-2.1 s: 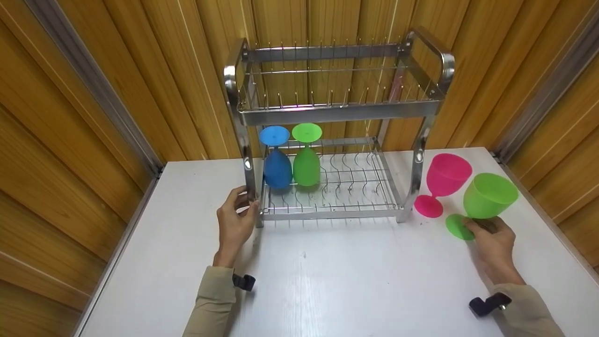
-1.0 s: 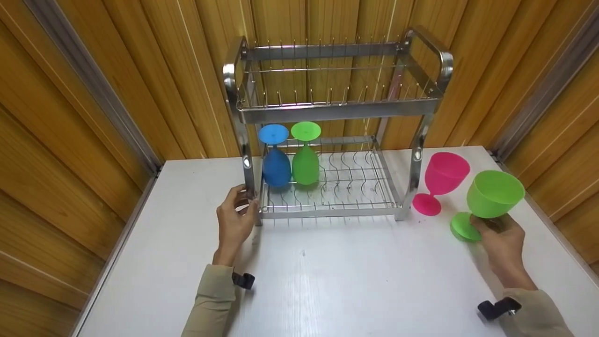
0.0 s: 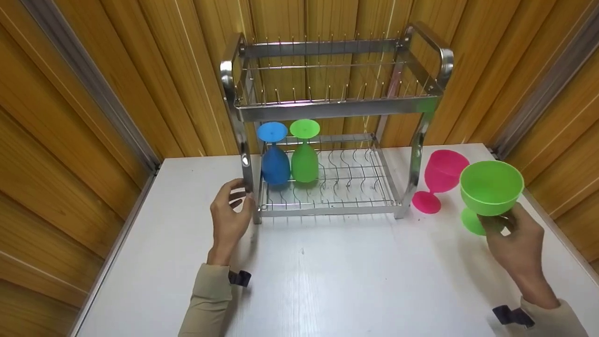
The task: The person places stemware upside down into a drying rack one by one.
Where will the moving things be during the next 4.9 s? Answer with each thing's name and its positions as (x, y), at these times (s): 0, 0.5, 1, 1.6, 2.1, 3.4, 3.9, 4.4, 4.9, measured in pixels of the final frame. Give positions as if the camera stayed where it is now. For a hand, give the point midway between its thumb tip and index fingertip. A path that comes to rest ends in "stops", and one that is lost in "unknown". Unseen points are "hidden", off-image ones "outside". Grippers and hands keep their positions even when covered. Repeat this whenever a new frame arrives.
green plastic goblet: (489, 195) (432, 197) (397, 206) (367, 210) (350, 214) (336, 208) (340, 204) (351, 211) (355, 212)
left hand: (254, 190) (271, 192) (305, 207) (326, 219) (329, 221) (314, 215) (312, 212) (321, 219) (326, 221)
right hand: (490, 212) (454, 211) (424, 211) (395, 208) (375, 215) (364, 219) (365, 217) (388, 201) (394, 204)

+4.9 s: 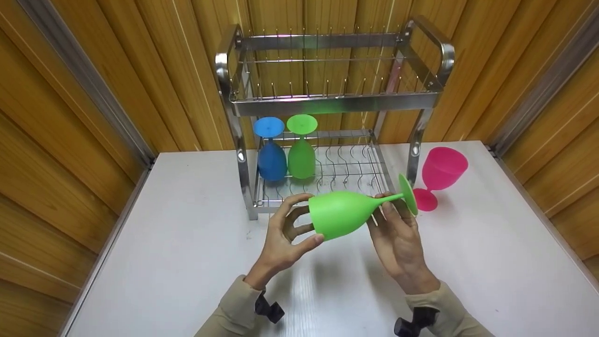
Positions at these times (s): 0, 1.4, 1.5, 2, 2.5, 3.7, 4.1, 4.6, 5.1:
green plastic goblet: (352, 210) (358, 194) (357, 189) (351, 174) (344, 165) (331, 154) stops
left hand: (322, 219) (281, 194) (278, 191) (262, 185) (251, 183) stops
right hand: (391, 202) (395, 182) (393, 175) (377, 157) (362, 148) (338, 139) stops

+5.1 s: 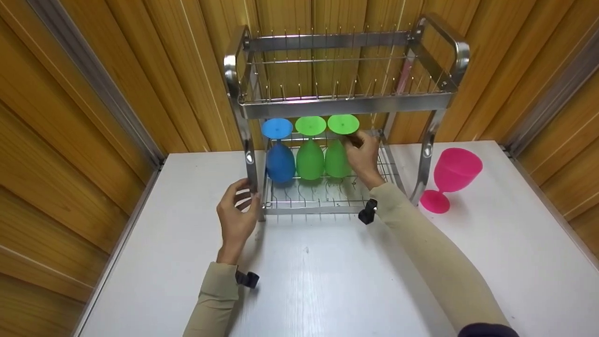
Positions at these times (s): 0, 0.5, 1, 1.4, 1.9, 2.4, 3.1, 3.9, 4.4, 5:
pink plastic goblet: (453, 175) (453, 175) (453, 175) (453, 175) (453, 175) (453, 175) (453, 175) (474, 175) (467, 179) (404, 193)
left hand: (259, 189) (259, 190) (258, 190) (260, 190) (260, 190) (260, 190) (260, 190) (257, 186) (288, 193) (332, 207)
right hand: (347, 138) (348, 140) (351, 144) (363, 156) (414, 194) (466, 199) (449, 191) (468, 190) (479, 194) (432, 198)

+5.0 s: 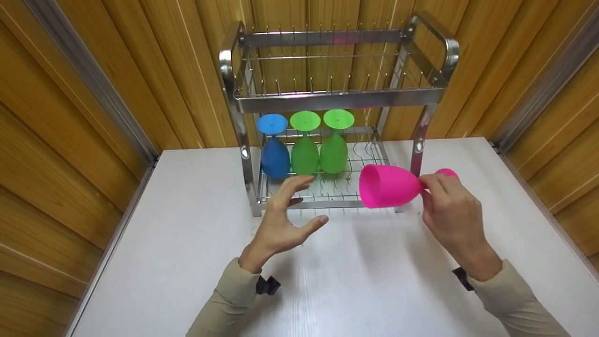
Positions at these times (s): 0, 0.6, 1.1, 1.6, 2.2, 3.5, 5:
pink plastic goblet: (397, 186) (364, 199) (360, 198) (359, 190) (367, 205) (373, 166) (367, 148)
left hand: (327, 200) (346, 204) (342, 203) (336, 198) (343, 212) (273, 183) (255, 182)
right hand: (424, 191) (389, 200) (385, 202) (388, 203) (404, 191) (388, 146) (378, 132)

